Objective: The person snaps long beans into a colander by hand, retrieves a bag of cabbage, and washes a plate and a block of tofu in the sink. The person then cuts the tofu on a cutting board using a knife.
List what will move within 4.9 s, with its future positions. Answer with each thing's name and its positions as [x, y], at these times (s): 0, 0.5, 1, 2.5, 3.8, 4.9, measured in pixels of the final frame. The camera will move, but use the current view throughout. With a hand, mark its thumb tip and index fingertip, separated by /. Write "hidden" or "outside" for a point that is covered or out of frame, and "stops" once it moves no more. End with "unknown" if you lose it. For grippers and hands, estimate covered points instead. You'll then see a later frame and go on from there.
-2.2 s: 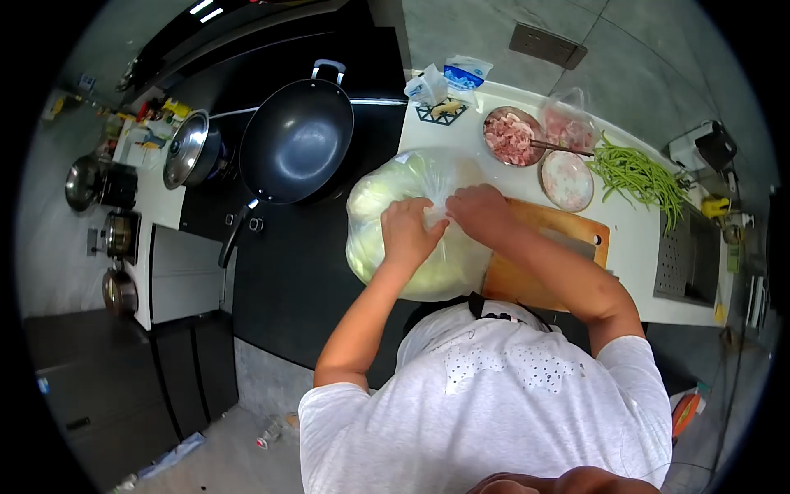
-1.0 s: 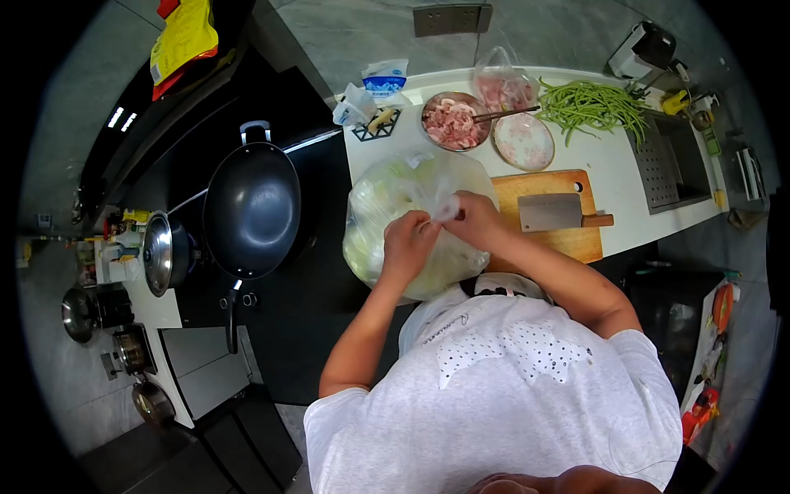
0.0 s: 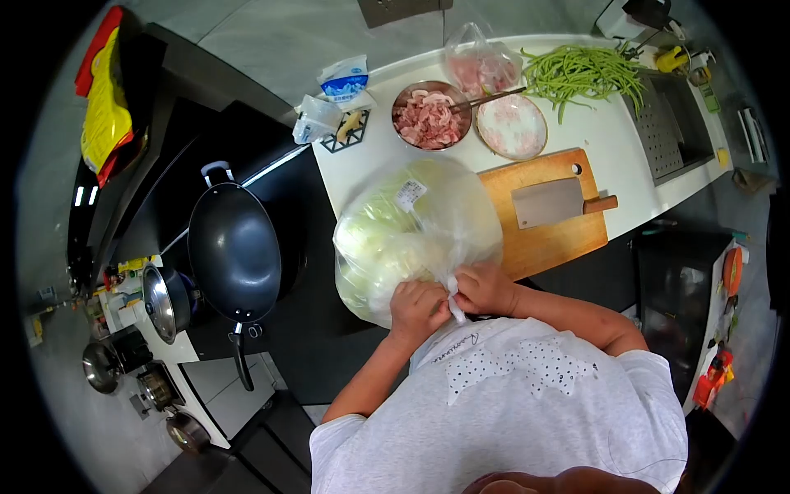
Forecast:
large plastic bag of cabbage: [416, 235] [419, 234] [420, 231] [425, 241] [419, 240] [430, 249]
left hand: [444, 299]/[442, 293] [445, 294]/[440, 285] [449, 285]/[444, 279] [467, 297]/[474, 290] [463, 306]/[460, 300] [405, 322]/[404, 328]
right hand: [455, 290]/[461, 284] [456, 293]/[459, 285] [463, 291]/[467, 283] [490, 288]/[492, 280] [508, 253]/[496, 263] [543, 224]/[538, 216]

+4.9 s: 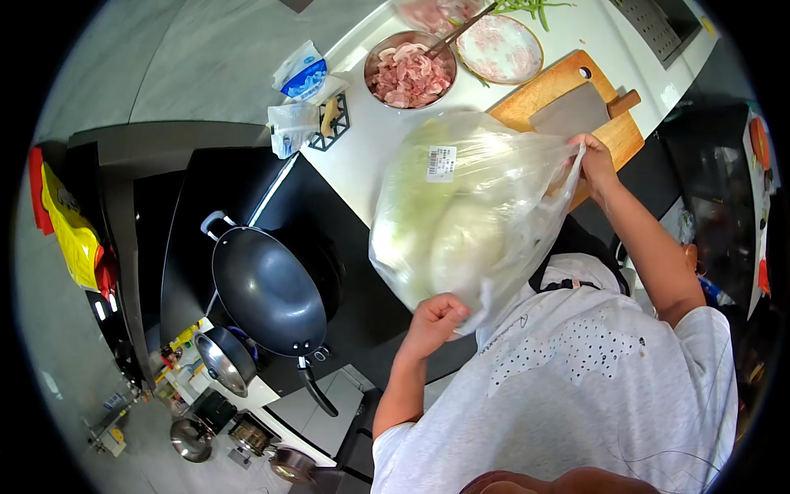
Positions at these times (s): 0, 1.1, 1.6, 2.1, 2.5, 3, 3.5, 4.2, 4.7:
large plastic bag of cabbage: [467, 212] [478, 216] [463, 210] [445, 209] [448, 208] [456, 197] [436, 200] stops
small clear plastic bag: hidden hidden hidden hidden hidden hidden [587, 147] [653, 69] [599, 72]
block of tofu: hidden hidden hidden hidden hidden hidden hidden [618, 149] [596, 113]
left hand: [469, 304]/[470, 311] [480, 301]/[486, 305] [451, 283]/[461, 287] [451, 338]/[429, 345] [444, 305]/[440, 293] [411, 186]/[408, 147] [508, 223]/[480, 188] [604, 140]/[579, 114] [606, 99]/[592, 74]
right hand: [575, 140]/[567, 133] [562, 130]/[559, 126] [557, 115]/[550, 108] [557, 171]/[527, 154] [558, 222]/[544, 214] [548, 111]/[543, 88] [602, 74]/[586, 88] unknown

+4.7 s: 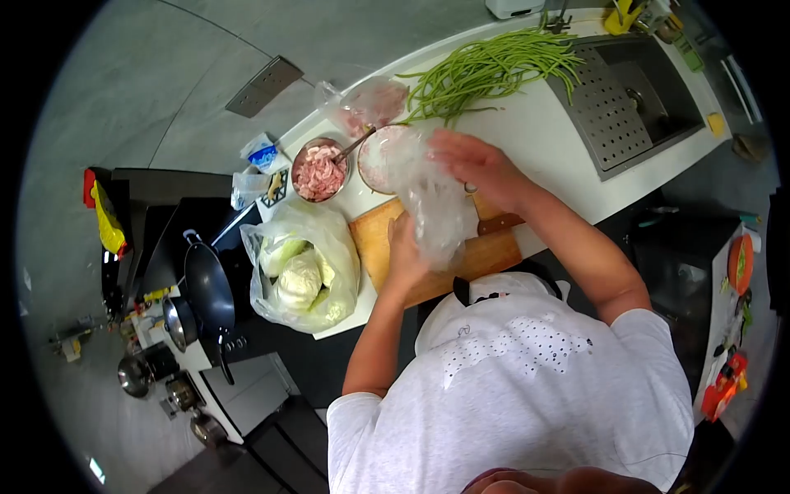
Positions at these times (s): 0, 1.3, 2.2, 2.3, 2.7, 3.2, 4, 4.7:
small clear plastic bag: [432, 204] [385, 242] [384, 241] [386, 241] [389, 247] [389, 219] [381, 224] [381, 226]
left hand: [428, 230]/[420, 206] [389, 227]/[396, 233] [401, 226]/[401, 224] [400, 225]/[399, 224] [406, 227]/[403, 224] [410, 227]/[410, 231] [406, 236]/[409, 239] [410, 234]/[410, 237]
right hand: [452, 160]/[438, 136] [410, 242]/[414, 238] [421, 228]/[419, 224] [418, 233]/[418, 228] [421, 231]/[426, 229] [416, 229]/[421, 233] [414, 239]/[421, 236] [414, 238]/[420, 234]

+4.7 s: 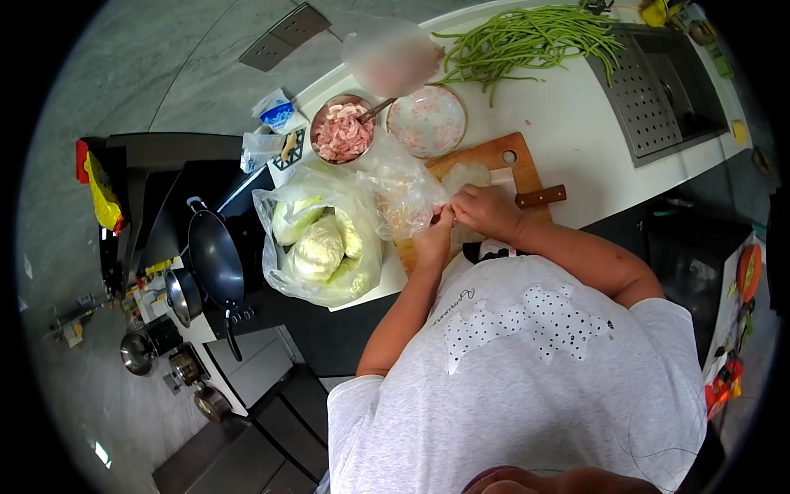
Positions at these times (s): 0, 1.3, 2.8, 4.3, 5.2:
small clear plastic bag: [417, 193] [445, 208] [481, 175] [476, 230] [522, 210]
block of tofu: [467, 195] hidden hidden [463, 220] [501, 203]
left hand: [447, 203]/[447, 207] [457, 205]/[456, 197] [468, 224]/[459, 206] [452, 235]/[444, 216] [562, 239]/[555, 210]
right hand: [456, 208]/[463, 204] [484, 174]/[490, 174] [637, 345]/[633, 346] [505, 242]/[492, 204] [491, 213]/[486, 192]

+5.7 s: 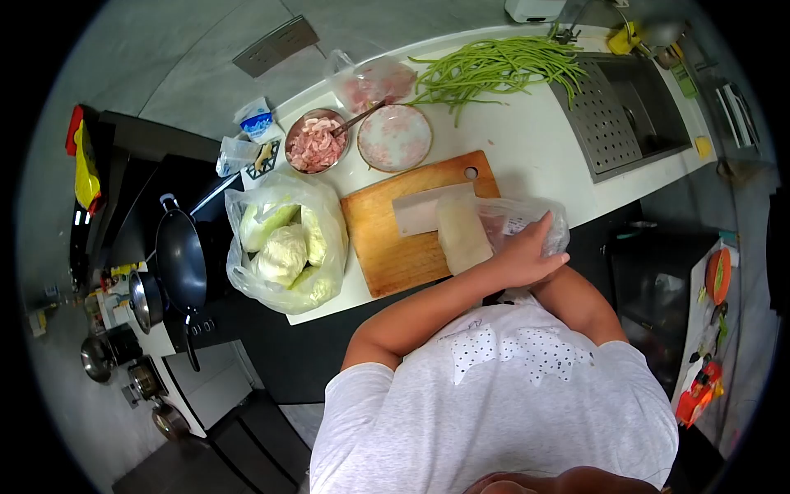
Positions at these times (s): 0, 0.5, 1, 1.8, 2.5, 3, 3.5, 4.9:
small clear plastic bag: [504, 230] [562, 259] [649, 301] [704, 326] [718, 347] [715, 362] [739, 345] hidden
block of tofu: [463, 235] [534, 245] [628, 283] [702, 325] [719, 361] [715, 400] [729, 368] [679, 158]
left hand: [556, 249]/[549, 213] [487, 192]/[495, 199] [566, 194]/[567, 197] [710, 264]/[709, 270] [718, 337]/[715, 340] [720, 319]/[719, 321] [735, 323]/[733, 317] [678, 145]/[672, 144]
right hand: [477, 218]/[461, 194] [566, 258]/[545, 217] [639, 304]/[636, 266] [703, 326]/[710, 323] [723, 366]/[717, 373] [716, 408]/[713, 410] [731, 380]/[731, 371] [692, 93]/[684, 90]

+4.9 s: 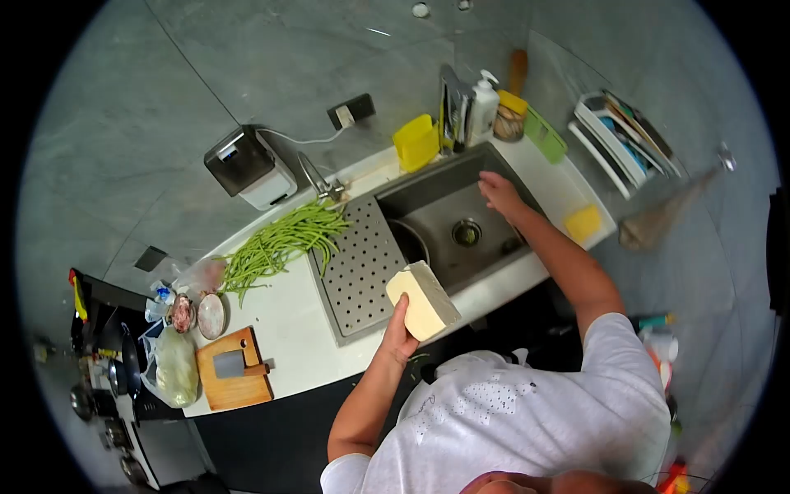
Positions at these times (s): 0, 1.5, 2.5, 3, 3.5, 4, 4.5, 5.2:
block of tofu: [422, 301] [457, 200] [439, 197] [478, 218] [429, 234] [339, 327] [227, 392] [215, 389]
left hand: [401, 290]/[419, 283] [442, 194]/[444, 201] [431, 188]/[440, 188] [480, 212]/[460, 212] [434, 232]/[412, 229] [331, 325]/[330, 320] [219, 389]/[224, 382] [212, 388]/[210, 376]
right hand: [480, 177]/[480, 175] [457, 181]/[444, 194] [440, 181]/[430, 185] [452, 142]/[449, 147] [485, 218]/[473, 207] [407, 272]/[405, 270] [276, 338]/[273, 333] [242, 342]/[235, 335]

